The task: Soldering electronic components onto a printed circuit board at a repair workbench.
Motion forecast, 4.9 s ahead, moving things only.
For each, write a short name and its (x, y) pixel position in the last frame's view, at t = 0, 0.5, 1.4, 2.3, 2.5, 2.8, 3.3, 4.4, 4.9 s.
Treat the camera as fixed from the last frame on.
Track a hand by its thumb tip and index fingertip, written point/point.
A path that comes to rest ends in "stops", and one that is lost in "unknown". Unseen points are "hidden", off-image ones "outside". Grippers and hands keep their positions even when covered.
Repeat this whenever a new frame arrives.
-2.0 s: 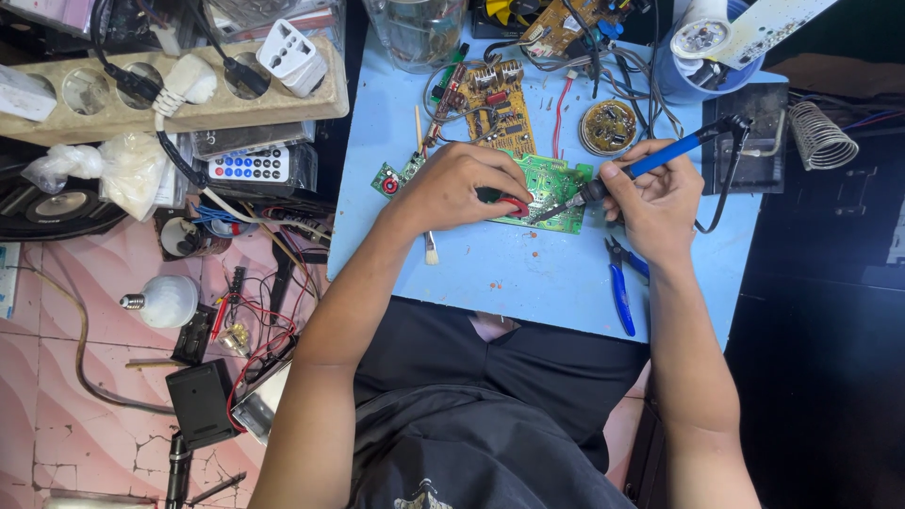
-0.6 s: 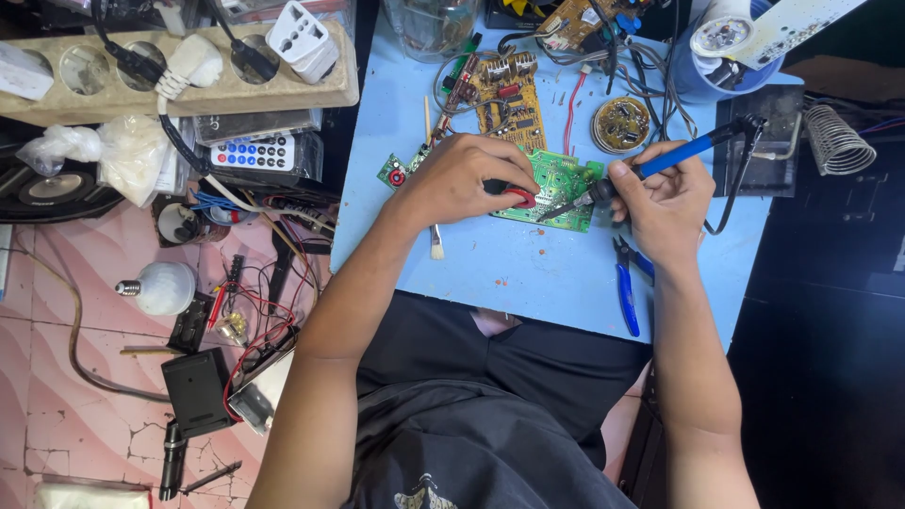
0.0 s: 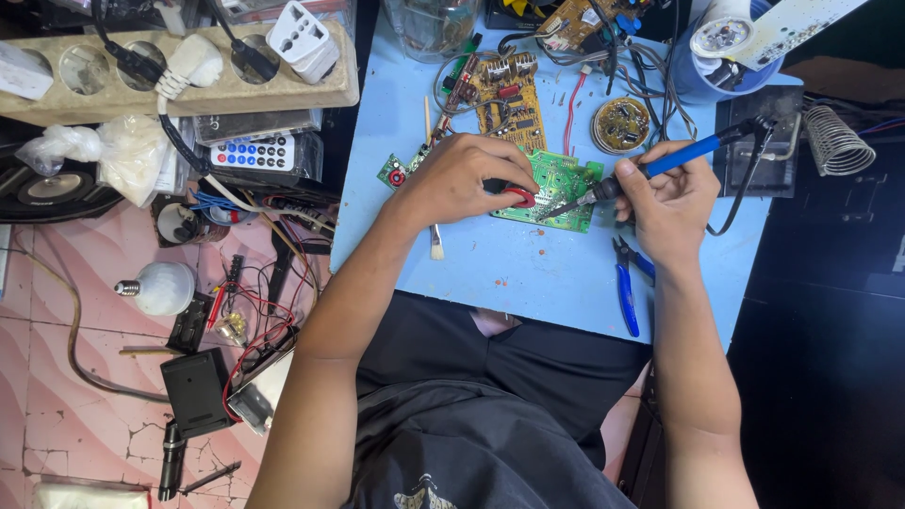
blue soldering iron: (653, 167) (652, 167) (655, 166) (664, 168) (668, 168) stops
red solder wire spool: (519, 195) (520, 194) (521, 188) (535, 184) (533, 173) (535, 159) (531, 149) (528, 137) (523, 142)
left hand: (521, 195)/(534, 190) (524, 194)/(535, 190) (526, 189)/(535, 186) (527, 190)/(533, 190) (527, 181)/(528, 178) (524, 163)/(532, 162) (519, 152)/(526, 155) (516, 143)/(544, 151) (517, 148)/(525, 159)

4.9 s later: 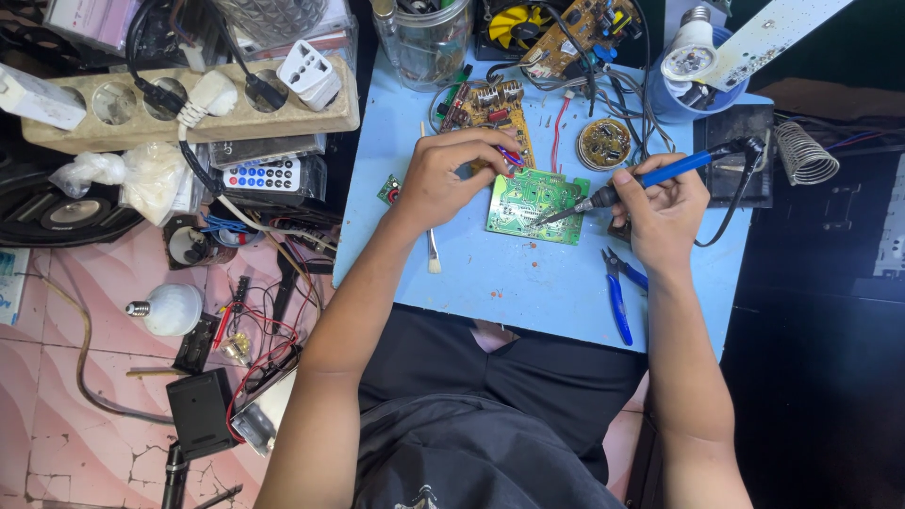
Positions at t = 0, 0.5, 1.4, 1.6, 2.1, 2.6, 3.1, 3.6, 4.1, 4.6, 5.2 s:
blue soldering iron: (649, 178) (652, 180) (695, 173) (692, 171) (688, 171) (690, 173) (688, 172) (686, 173) (687, 174) (693, 183) (640, 216)
red solder wire spool: (508, 158) (503, 156) (485, 145) (489, 147) (486, 134) (486, 111) (486, 128) (490, 121) (492, 130) (500, 154) (567, 194)
left hand: (502, 164)/(509, 174) (504, 169)/(490, 162) (483, 138)/(465, 143) (483, 140)/(470, 140) (475, 131)/(472, 133) (478, 145)/(469, 123) (465, 133)/(469, 118) (478, 139)/(481, 103) (476, 148)/(477, 131) (480, 159)/(485, 147) (556, 185)/(552, 175)
right hand: (621, 173)/(636, 173) (623, 174)/(640, 173) (678, 154)/(692, 160) (673, 153)/(689, 163) (668, 155)/(685, 162) (666, 154)/(683, 164) (664, 157)/(681, 164) (664, 157)/(681, 167) (662, 158)/(680, 167) (678, 165)/(685, 168) (565, 219)/(614, 180)

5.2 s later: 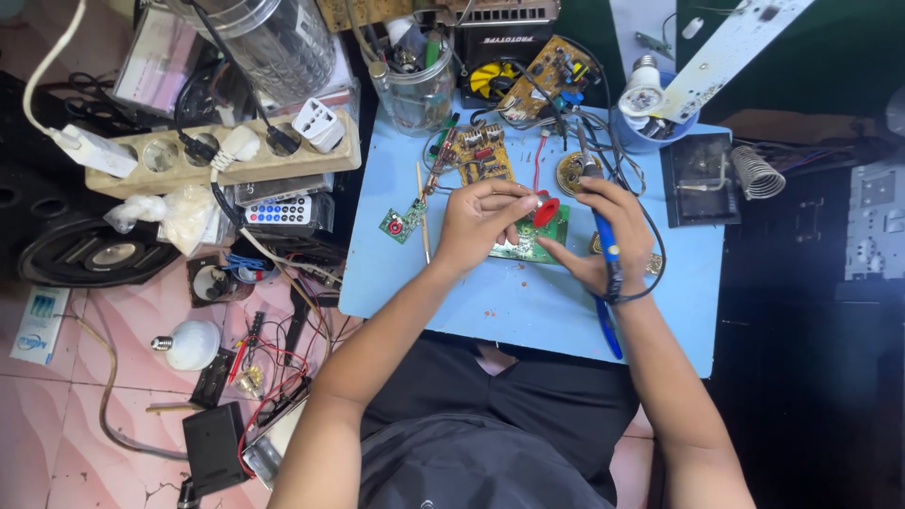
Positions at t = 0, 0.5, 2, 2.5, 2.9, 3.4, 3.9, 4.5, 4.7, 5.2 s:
blue soldering iron: (602, 223) (596, 229) (590, 231) (596, 233) (603, 219) (653, 202) (684, 181) (643, 179) (655, 178) (615, 192)
red solder wire spool: (543, 211) (559, 213) (559, 228) (563, 225) (566, 218) (491, 191) (481, 187) (484, 205) (481, 208) (480, 222)
left hand: (532, 203)/(530, 195) (546, 203)/(544, 198) (569, 187)/(563, 168) (575, 181)/(548, 173) (581, 232)/(564, 208) (497, 212)/(491, 189) (483, 198)/(490, 175) (481, 209)/(487, 200) (479, 208)/(488, 206) (484, 221)/(495, 222)
right hand: (539, 230)/(578, 193) (554, 220)/(569, 198) (552, 234)/(566, 208) (552, 232)/(571, 210) (554, 224)/(581, 203) (634, 182)/(640, 174) (673, 174)/(685, 167) (628, 177)/(653, 160) (640, 175)/(650, 164) (596, 192)/(606, 185)

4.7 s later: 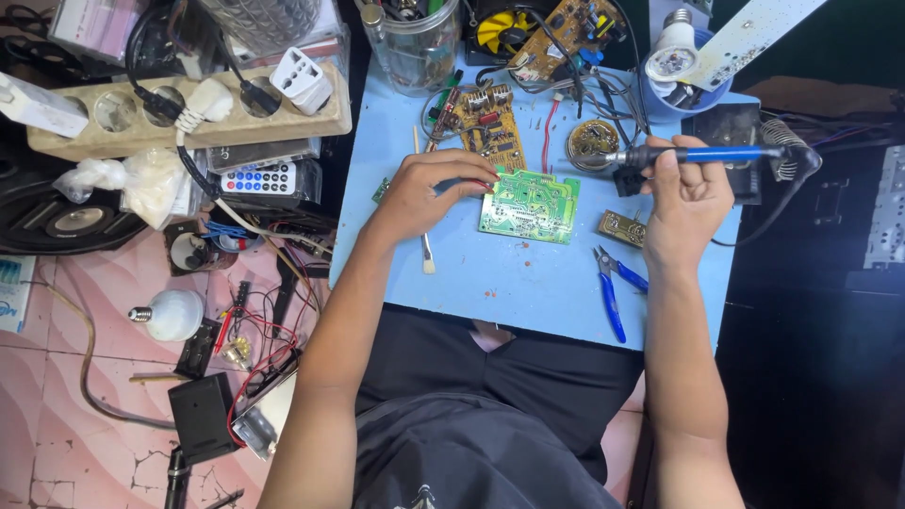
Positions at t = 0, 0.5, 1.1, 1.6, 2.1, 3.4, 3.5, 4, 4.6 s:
blue soldering iron: (682, 156) (634, 169) (615, 175) stops
red solder wire spool: (486, 185) (485, 201) (475, 207) (474, 205) (474, 205) (481, 210) stops
left hand: (485, 185)/(495, 183) (490, 200)/(502, 201) (487, 204)/(493, 205) (486, 203)/(493, 202) (486, 203)/(492, 202) (492, 208)/(498, 207) (493, 208)/(500, 207) (496, 212)/(501, 211) (497, 215)/(504, 214)
right hand: (666, 152)/(677, 140) (613, 169)/(624, 161) (589, 183)/(605, 171) stops

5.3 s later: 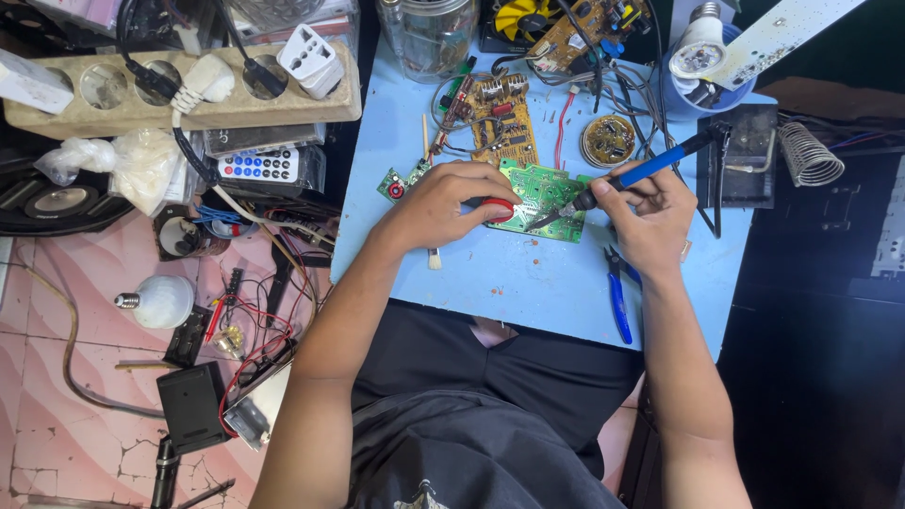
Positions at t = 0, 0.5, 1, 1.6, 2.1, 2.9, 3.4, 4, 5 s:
blue soldering iron: (628, 177) (627, 177) (631, 175) (630, 175) (628, 176) (628, 174) (628, 174) (631, 175) (660, 169)
right hand: (598, 184)/(614, 173) (598, 183)/(614, 173) (599, 182)/(617, 171) (601, 181)/(616, 170) (598, 181)/(614, 170) (597, 180)/(613, 169) (599, 181)/(614, 170) (602, 180)/(620, 170) (637, 163)/(647, 158)

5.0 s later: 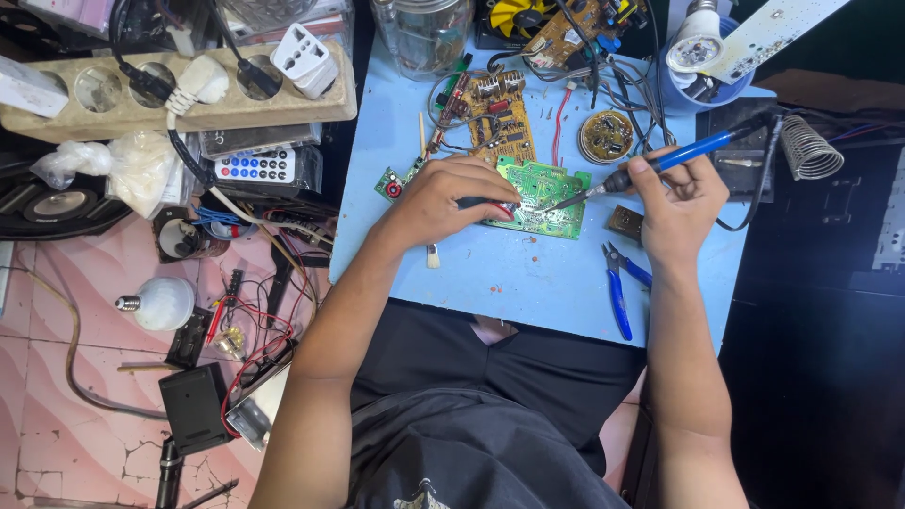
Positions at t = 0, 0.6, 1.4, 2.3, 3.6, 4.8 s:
blue soldering iron: (658, 164) (632, 171) stops
right hand: (634, 159)/(644, 154) (607, 178)/(621, 168) stops

